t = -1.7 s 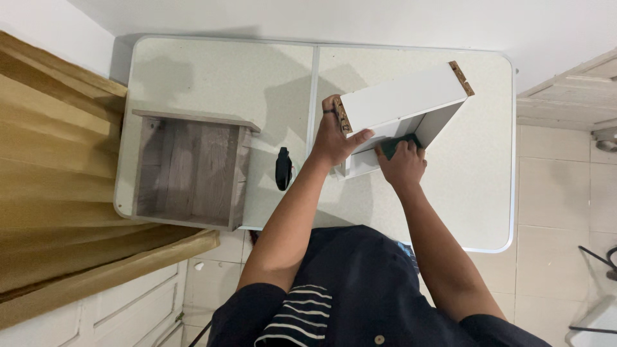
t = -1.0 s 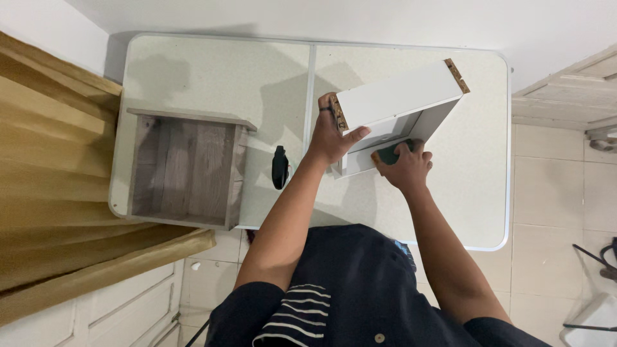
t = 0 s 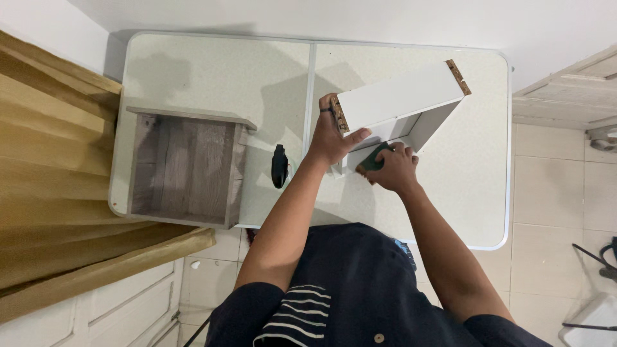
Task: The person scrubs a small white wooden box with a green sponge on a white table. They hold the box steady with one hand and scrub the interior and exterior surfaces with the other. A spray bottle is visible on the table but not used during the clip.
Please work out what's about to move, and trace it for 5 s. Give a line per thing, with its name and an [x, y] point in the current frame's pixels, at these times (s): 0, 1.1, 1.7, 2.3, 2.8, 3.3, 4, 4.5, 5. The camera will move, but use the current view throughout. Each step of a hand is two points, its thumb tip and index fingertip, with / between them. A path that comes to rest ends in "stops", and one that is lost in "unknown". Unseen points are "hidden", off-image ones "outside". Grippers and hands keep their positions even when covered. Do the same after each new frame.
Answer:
green and yellow sponge: [374, 159] [388, 145] [388, 152] [373, 169] [361, 150] [363, 178] [362, 152] [376, 168] [390, 147]
right hand: [364, 178]/[379, 165] [371, 153]/[390, 146] [379, 162]/[396, 150] [369, 188]/[378, 168] [352, 160]/[367, 145] [366, 196]/[364, 171] [350, 162]/[368, 143] [360, 178]/[385, 166] [374, 155]/[396, 141]

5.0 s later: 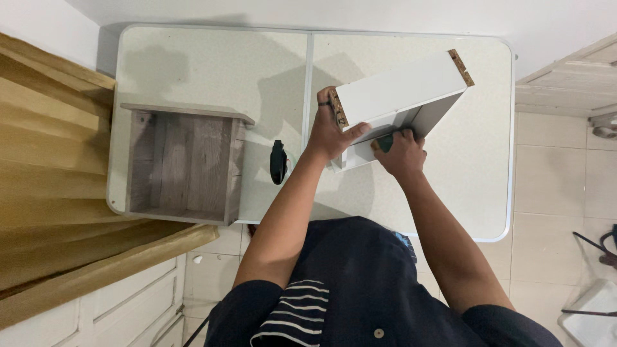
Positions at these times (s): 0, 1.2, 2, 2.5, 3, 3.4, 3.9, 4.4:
green and yellow sponge: [389, 142] [359, 165] [377, 155] [379, 155] [393, 143] [403, 144] stops
right hand: [374, 150]/[395, 135] [361, 188]/[354, 162] [371, 175]/[376, 157] [377, 173]/[380, 156] [390, 159]/[393, 146] [401, 160]/[405, 147] [399, 160]/[403, 149] [391, 157]/[398, 140]

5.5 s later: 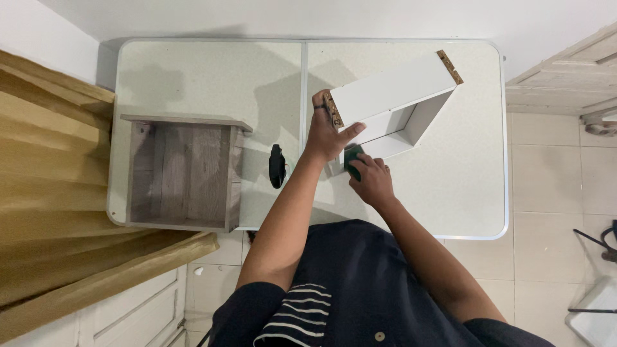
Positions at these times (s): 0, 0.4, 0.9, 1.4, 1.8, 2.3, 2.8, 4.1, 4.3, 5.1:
green and yellow sponge: [354, 160] [352, 157] [362, 153] [391, 150] [390, 144] [383, 146] [360, 160] [398, 146] [390, 142] [377, 154]
right hand: [352, 181]/[352, 163] [347, 178]/[347, 159] [358, 175]/[359, 154] [385, 167]/[390, 147] [385, 162]/[389, 142] [381, 168]/[383, 148] [367, 180]/[363, 163] [395, 163]/[399, 146] [383, 162]/[388, 142] [378, 173]/[379, 157]

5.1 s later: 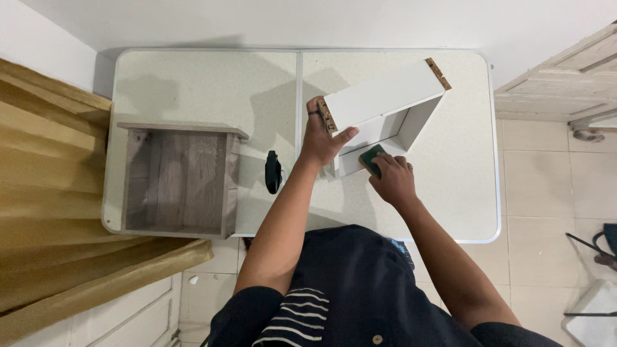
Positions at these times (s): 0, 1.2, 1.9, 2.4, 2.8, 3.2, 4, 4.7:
green and yellow sponge: [373, 159] [375, 163] [350, 159] [349, 162] [370, 153] [381, 158] [376, 157] [394, 146]
right hand: [374, 178]/[375, 162] [373, 182]/[376, 164] [346, 181]/[347, 160] [347, 186]/[345, 165] [364, 175]/[369, 153] [377, 177]/[383, 158] [376, 176]/[379, 158] [383, 163]/[391, 148]

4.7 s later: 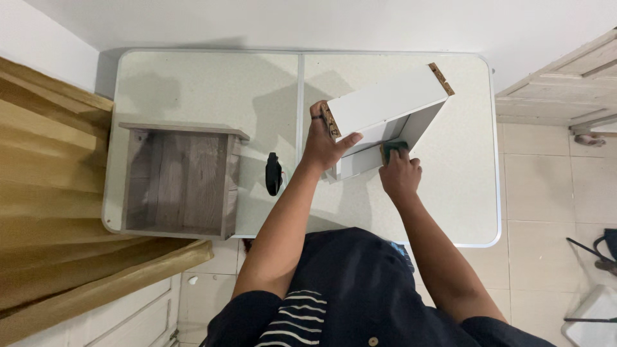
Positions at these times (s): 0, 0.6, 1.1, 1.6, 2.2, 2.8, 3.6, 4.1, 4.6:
green and yellow sponge: [394, 151] [376, 157] [355, 164] [351, 168] [351, 174] [357, 173] [376, 172] [378, 173] [377, 168]
right hand: [384, 168]/[392, 153] [371, 176]/[375, 156] [353, 183]/[352, 164] [347, 190]/[347, 169] [351, 196]/[351, 176] [355, 194]/[356, 174] [373, 188]/[379, 171] [376, 193]/[381, 173] [374, 186]/[378, 168]

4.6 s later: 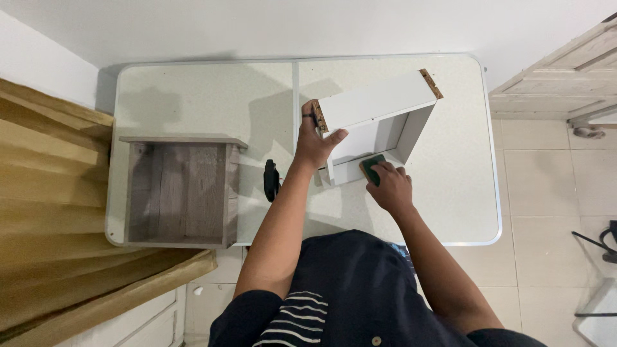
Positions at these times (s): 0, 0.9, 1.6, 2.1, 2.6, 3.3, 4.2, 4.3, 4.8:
green and yellow sponge: [373, 168] [387, 155] [379, 165] [376, 170] [372, 170] [363, 164] [363, 170] [383, 151] [392, 133]
right hand: [371, 186]/[374, 168] [380, 171]/[387, 153] [380, 184]/[383, 168] [376, 187]/[379, 171] [372, 186]/[374, 170] [361, 182]/[363, 165] [365, 187]/[365, 168] [378, 172]/[384, 154] [375, 149]/[389, 136]

